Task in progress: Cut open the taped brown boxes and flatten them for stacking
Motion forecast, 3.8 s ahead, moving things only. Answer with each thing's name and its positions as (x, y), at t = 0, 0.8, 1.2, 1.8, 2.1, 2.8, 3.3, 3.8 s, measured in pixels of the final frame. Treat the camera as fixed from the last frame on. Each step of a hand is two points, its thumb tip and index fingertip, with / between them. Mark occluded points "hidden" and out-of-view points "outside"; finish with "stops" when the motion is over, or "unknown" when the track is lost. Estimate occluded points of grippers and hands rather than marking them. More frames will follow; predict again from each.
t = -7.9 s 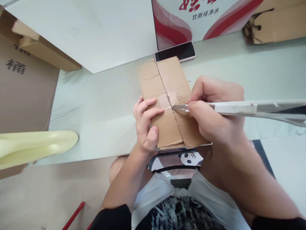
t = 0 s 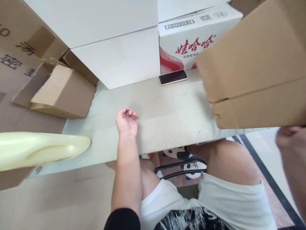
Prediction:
white utility knife: hidden hidden (192, 100) (49, 108) (61, 107) (198, 141) (170, 147) (174, 137)
small brown taped box with black scribbles: (62, 93) (62, 93) (62, 93) (61, 105) (73, 102) (149, 123) (141, 126) (146, 126)
left hand: (125, 108)/(125, 110) (131, 107)/(130, 111) (105, 113)/(106, 119) (92, 123)/(94, 131) (82, 131)/(84, 137) (101, 113)/(115, 105) (111, 99)/(119, 92) (129, 106)/(125, 98)

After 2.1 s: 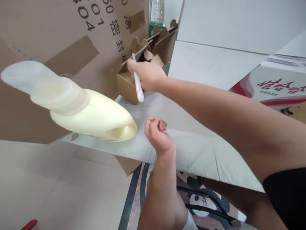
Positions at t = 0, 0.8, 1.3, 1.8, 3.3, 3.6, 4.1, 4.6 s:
white utility knife: (138, 83) outside (286, 192) (301, 182) outside outside outside outside
small brown taped box with black scribbles: (134, 82) (219, 141) (204, 138) (208, 140) (237, 112) (217, 136) (219, 151) (224, 150)
left hand: (157, 118)/(156, 125) (212, 113)/(213, 109) (217, 102)/(215, 96) (221, 115)/(210, 104) unknown
right hand: (140, 79)/(135, 76) outside (261, 179)/(270, 171) (275, 187)/(272, 161) outside/(305, 141) (305, 143)/(290, 141) (295, 150)/(293, 151) outside/(294, 140)

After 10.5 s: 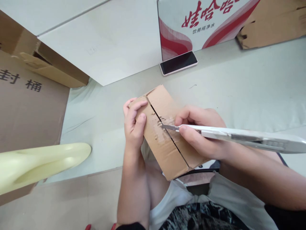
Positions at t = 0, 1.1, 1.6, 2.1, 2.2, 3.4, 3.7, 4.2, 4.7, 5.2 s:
white utility knife: (229, 135) (226, 134) (225, 134) (226, 134) (225, 134) (220, 135) stops

